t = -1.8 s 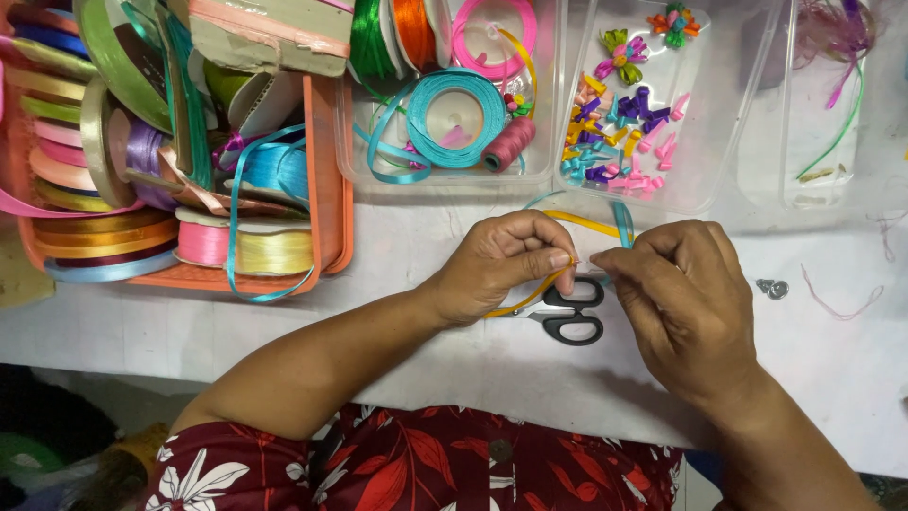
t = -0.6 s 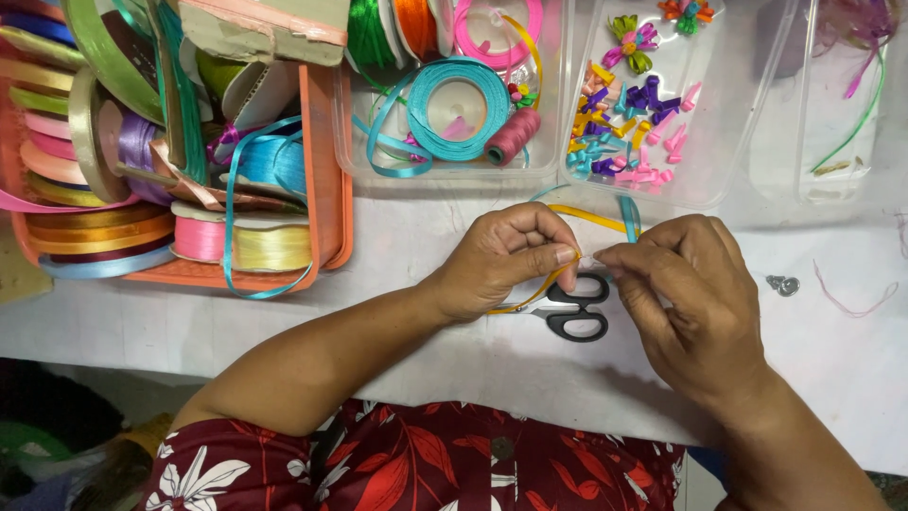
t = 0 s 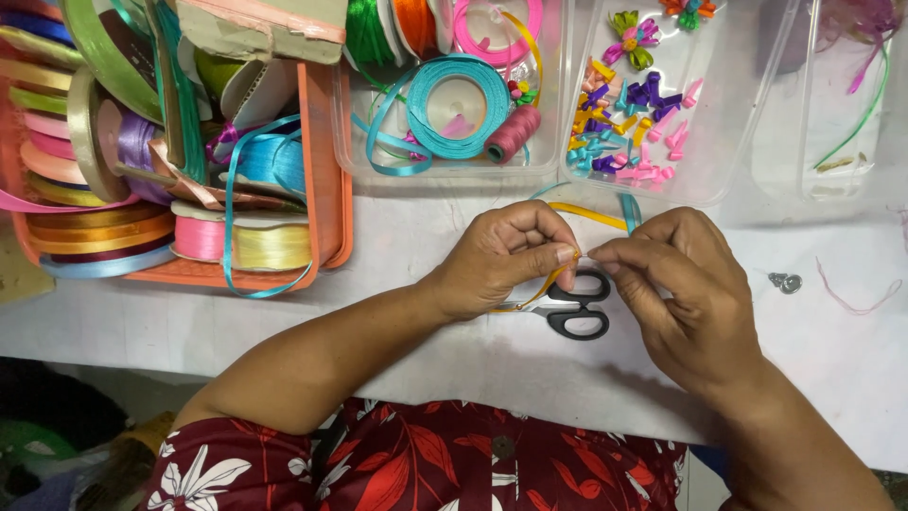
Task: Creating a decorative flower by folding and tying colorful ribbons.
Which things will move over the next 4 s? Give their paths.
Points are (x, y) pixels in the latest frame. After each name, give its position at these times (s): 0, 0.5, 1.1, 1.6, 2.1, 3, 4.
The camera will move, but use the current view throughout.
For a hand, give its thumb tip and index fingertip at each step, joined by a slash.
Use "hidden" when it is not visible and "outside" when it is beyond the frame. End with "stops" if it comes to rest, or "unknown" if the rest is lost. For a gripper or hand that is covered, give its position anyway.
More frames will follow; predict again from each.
short yellow ribbon strip: (553, 277) (557, 277) (547, 297) (537, 286) (548, 273) (554, 279) (562, 285)
left hand: (571, 255)/(570, 255) (574, 257)/(570, 259) (575, 265)/(573, 266) (567, 246)/(565, 242) (566, 240)/(571, 235) (571, 260)/(578, 258) (575, 266)/(575, 268)
right hand: (606, 260)/(601, 247) (599, 263)/(595, 247) (586, 272)/(580, 261) unknown

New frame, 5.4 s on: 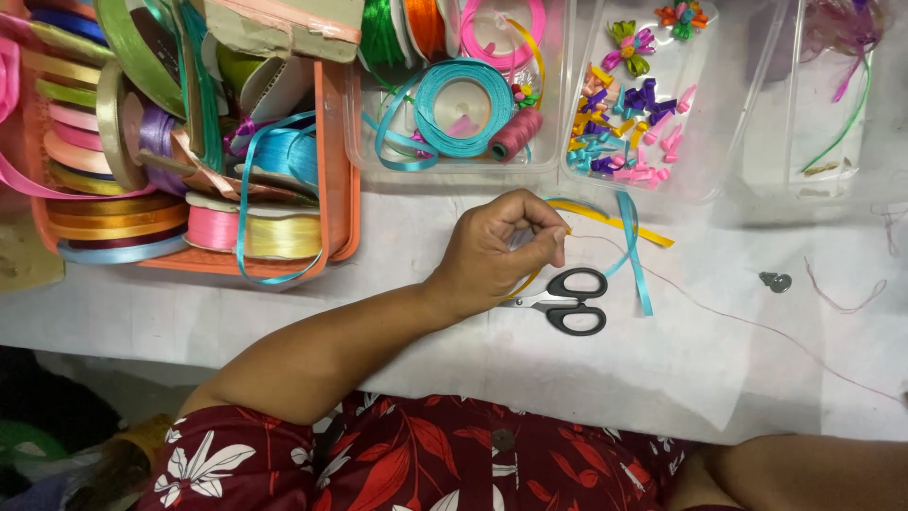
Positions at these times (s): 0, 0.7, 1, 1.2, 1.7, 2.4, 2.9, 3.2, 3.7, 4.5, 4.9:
short yellow ribbon strip: (533, 275) (584, 260) (584, 263) (585, 256) (583, 252) (542, 281) (575, 247) (577, 252) (581, 252) (581, 253) (522, 298)
needle with pink thread: (724, 314) hidden hidden hidden hidden hidden hidden (592, 248) (595, 257) (601, 273) (600, 268)
left hand: (561, 236)/(565, 232) (577, 263)/(577, 264) (578, 262)/(581, 260) (583, 269)/(590, 258) (578, 260)/(586, 247) (580, 246)/(589, 239) (576, 246)/(582, 241) (574, 248)/(578, 253) (573, 256)/(581, 256) (573, 259)/(581, 248) (569, 257)/(576, 245)
right hand: (858, 366)/(875, 352) (590, 266)/(597, 263) (596, 268)/(598, 266) (601, 263)/(603, 262) (595, 251)/(592, 257) (604, 260)/(586, 245) (605, 265)/(581, 246) (610, 251)/(603, 244) (590, 253)/(595, 255) (591, 249)/(592, 257) (597, 246)/(596, 255)

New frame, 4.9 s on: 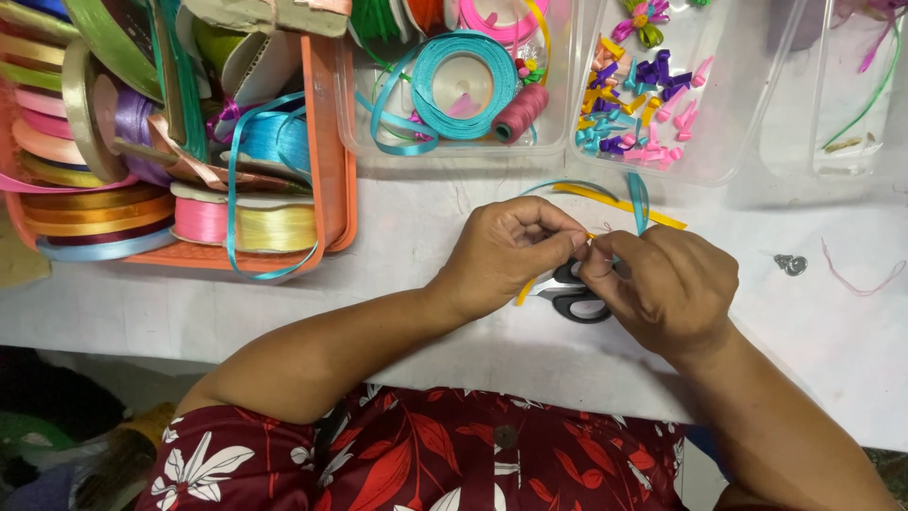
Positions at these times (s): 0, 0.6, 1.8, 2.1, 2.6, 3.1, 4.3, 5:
short yellow ribbon strip: (528, 288) (547, 273) (592, 244) (553, 261) (555, 247) (555, 246) (544, 261) (544, 263)
needle with pink thread: (610, 255) (606, 231) (606, 234) (621, 239) (593, 240) (588, 234) stops
left hand: (577, 244)/(584, 232) (584, 240)/(592, 228) (589, 249)/(598, 246) (583, 233)/(587, 232) (575, 225)/(578, 224) stops
right hand: (607, 233)/(606, 242) (601, 241)/(601, 248) (600, 246)/(610, 246) (668, 249)/(647, 226) (614, 246)/(610, 235) (609, 239)/(607, 234) (599, 233)/(595, 232) (591, 236)/(589, 235)

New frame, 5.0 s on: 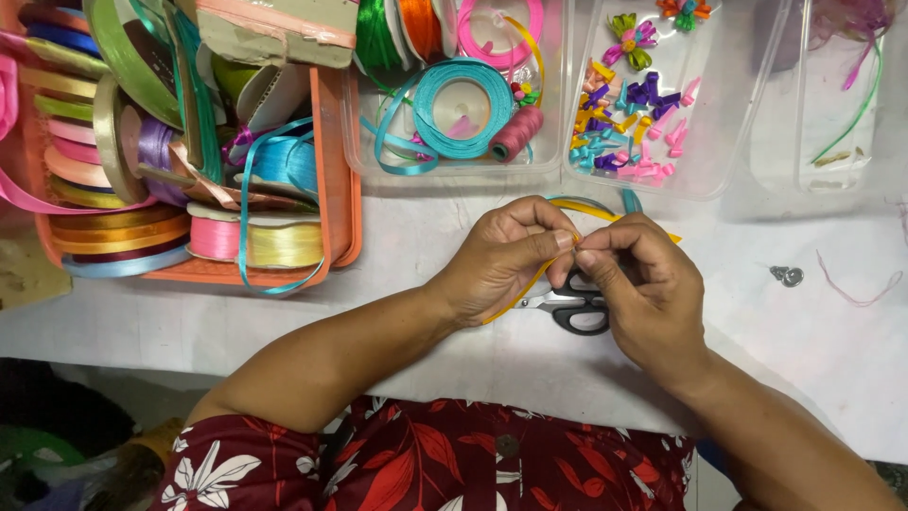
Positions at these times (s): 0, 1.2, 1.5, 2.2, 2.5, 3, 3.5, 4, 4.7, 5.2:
short yellow ribbon strip: (539, 275) (580, 250) (568, 230) (581, 249) (587, 257) (593, 260) (592, 257) (556, 291) (586, 258) (558, 299)
needle with pink thread: (576, 248) (621, 254) (618, 253) (610, 250) (598, 256) (602, 247) (610, 241) stops
left hand: (568, 239)/(572, 231) (574, 250)/(572, 257) (563, 234)/(561, 239) (573, 253)/(573, 256) (578, 260)/(579, 263) (582, 263)/(589, 260) (582, 260)/(591, 252) (585, 258)/(596, 249) (578, 260)/(587, 259) (584, 264)/(590, 260)
right hand: (584, 249)/(582, 248) (845, 262)/(844, 261) unknown

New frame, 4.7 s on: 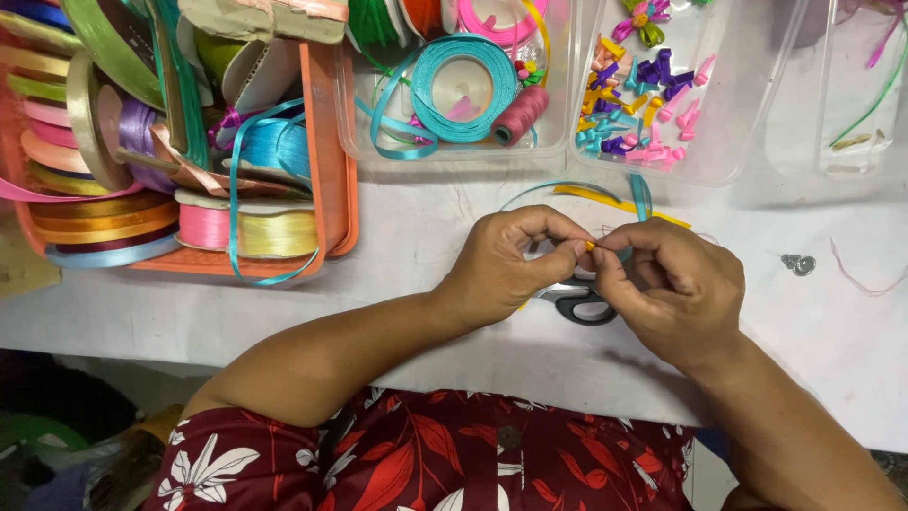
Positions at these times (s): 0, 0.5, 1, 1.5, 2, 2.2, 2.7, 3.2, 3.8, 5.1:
short yellow ribbon strip: (589, 247) (559, 289) (569, 286) (577, 291) (546, 290) (551, 276) (550, 276) (552, 277) (577, 289) (567, 258)
needle with pink thread: (609, 229) (612, 229) (612, 232) (612, 228) (611, 227) (603, 236) (603, 228) (604, 229) (601, 238) (594, 245)

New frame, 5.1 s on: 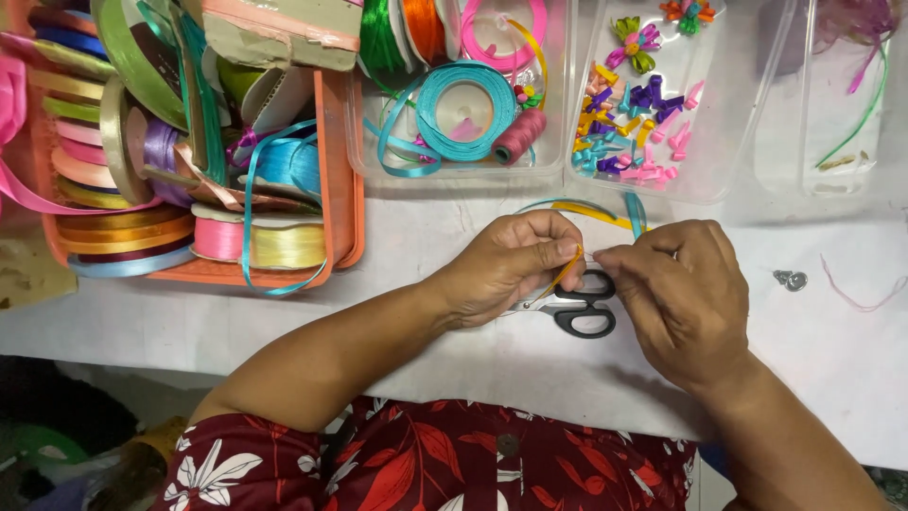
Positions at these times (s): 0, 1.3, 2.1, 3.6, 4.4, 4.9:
short yellow ribbon strip: (565, 270) (544, 285) (551, 303) (532, 329) (596, 270) (567, 298)
needle with pink thread: (590, 257) (582, 254) (576, 270) (599, 270) (638, 260) (663, 253)
left hand: (573, 249)/(575, 254) (572, 249)/(573, 252) (581, 262)/(578, 261) (579, 272)/(576, 270) (589, 278)/(594, 275) (585, 274)/(592, 271)
right hand: (615, 257)/(608, 251) (593, 253)/(589, 258) (592, 268)/(588, 256) (606, 281)/(610, 263) (608, 269)/(617, 273) (599, 276)/(608, 277)

